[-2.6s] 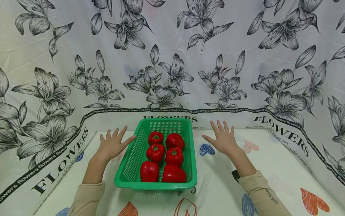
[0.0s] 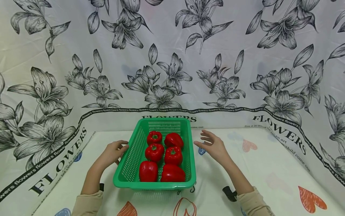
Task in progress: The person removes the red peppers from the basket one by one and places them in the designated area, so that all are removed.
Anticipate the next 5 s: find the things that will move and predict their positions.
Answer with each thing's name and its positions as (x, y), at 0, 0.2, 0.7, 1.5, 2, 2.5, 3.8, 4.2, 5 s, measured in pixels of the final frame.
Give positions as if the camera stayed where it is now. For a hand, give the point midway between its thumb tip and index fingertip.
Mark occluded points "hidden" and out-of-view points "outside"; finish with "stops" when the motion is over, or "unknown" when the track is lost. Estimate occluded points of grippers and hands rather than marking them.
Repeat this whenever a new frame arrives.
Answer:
right hand: (196, 137) (194, 138) (189, 139) (179, 142) (171, 145) (162, 149) (146, 163) (150, 163) (157, 169)

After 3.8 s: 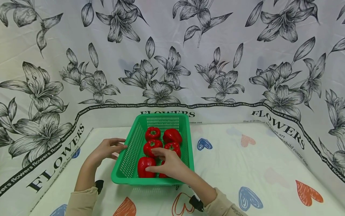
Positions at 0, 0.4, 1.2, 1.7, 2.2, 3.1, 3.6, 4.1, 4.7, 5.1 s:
red bell pepper: (166, 173) (166, 173) (166, 173) (166, 169) (167, 168) (166, 166) (166, 165) (166, 161) (167, 154) (170, 148)
right hand: (145, 160) (149, 160) (156, 166) (157, 167) (157, 172) (157, 167) (158, 163) (160, 156) (163, 149) (167, 143)

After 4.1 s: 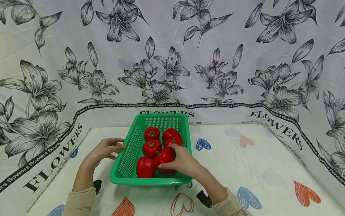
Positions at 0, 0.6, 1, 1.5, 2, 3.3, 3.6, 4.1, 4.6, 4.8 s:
red bell pepper: (165, 161) (167, 154) (170, 148) (175, 143) (182, 140) (201, 133) (203, 134) (204, 137) stops
right hand: (159, 156) (162, 149) (167, 143) (173, 139) (180, 135) (201, 130) (202, 131) (203, 133) (204, 135) (205, 136)

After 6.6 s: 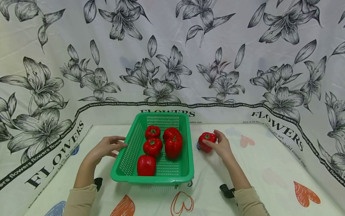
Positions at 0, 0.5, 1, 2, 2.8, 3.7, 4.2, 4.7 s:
right hand: (207, 136) (206, 131) (196, 132) (176, 140) (161, 147) (152, 159) (150, 162) (147, 164)

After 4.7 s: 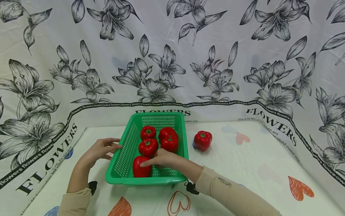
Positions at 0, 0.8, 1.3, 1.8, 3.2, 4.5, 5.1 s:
red bell pepper: (142, 167) (140, 167) (138, 167) (137, 167) (136, 167) (140, 158) (151, 148)
right hand: (142, 165) (137, 166) (133, 166) (132, 166) (130, 164) (140, 152) (152, 143)

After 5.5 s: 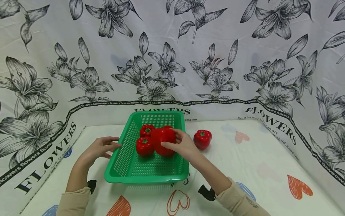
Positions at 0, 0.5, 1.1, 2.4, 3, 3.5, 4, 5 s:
red bell pepper: (163, 141) (174, 138) (195, 130) (222, 130) (221, 132) (221, 135) (221, 136) (222, 139)
right hand: (163, 136) (176, 133) (195, 126) (222, 127) (222, 130) (221, 133) (221, 135) (221, 138)

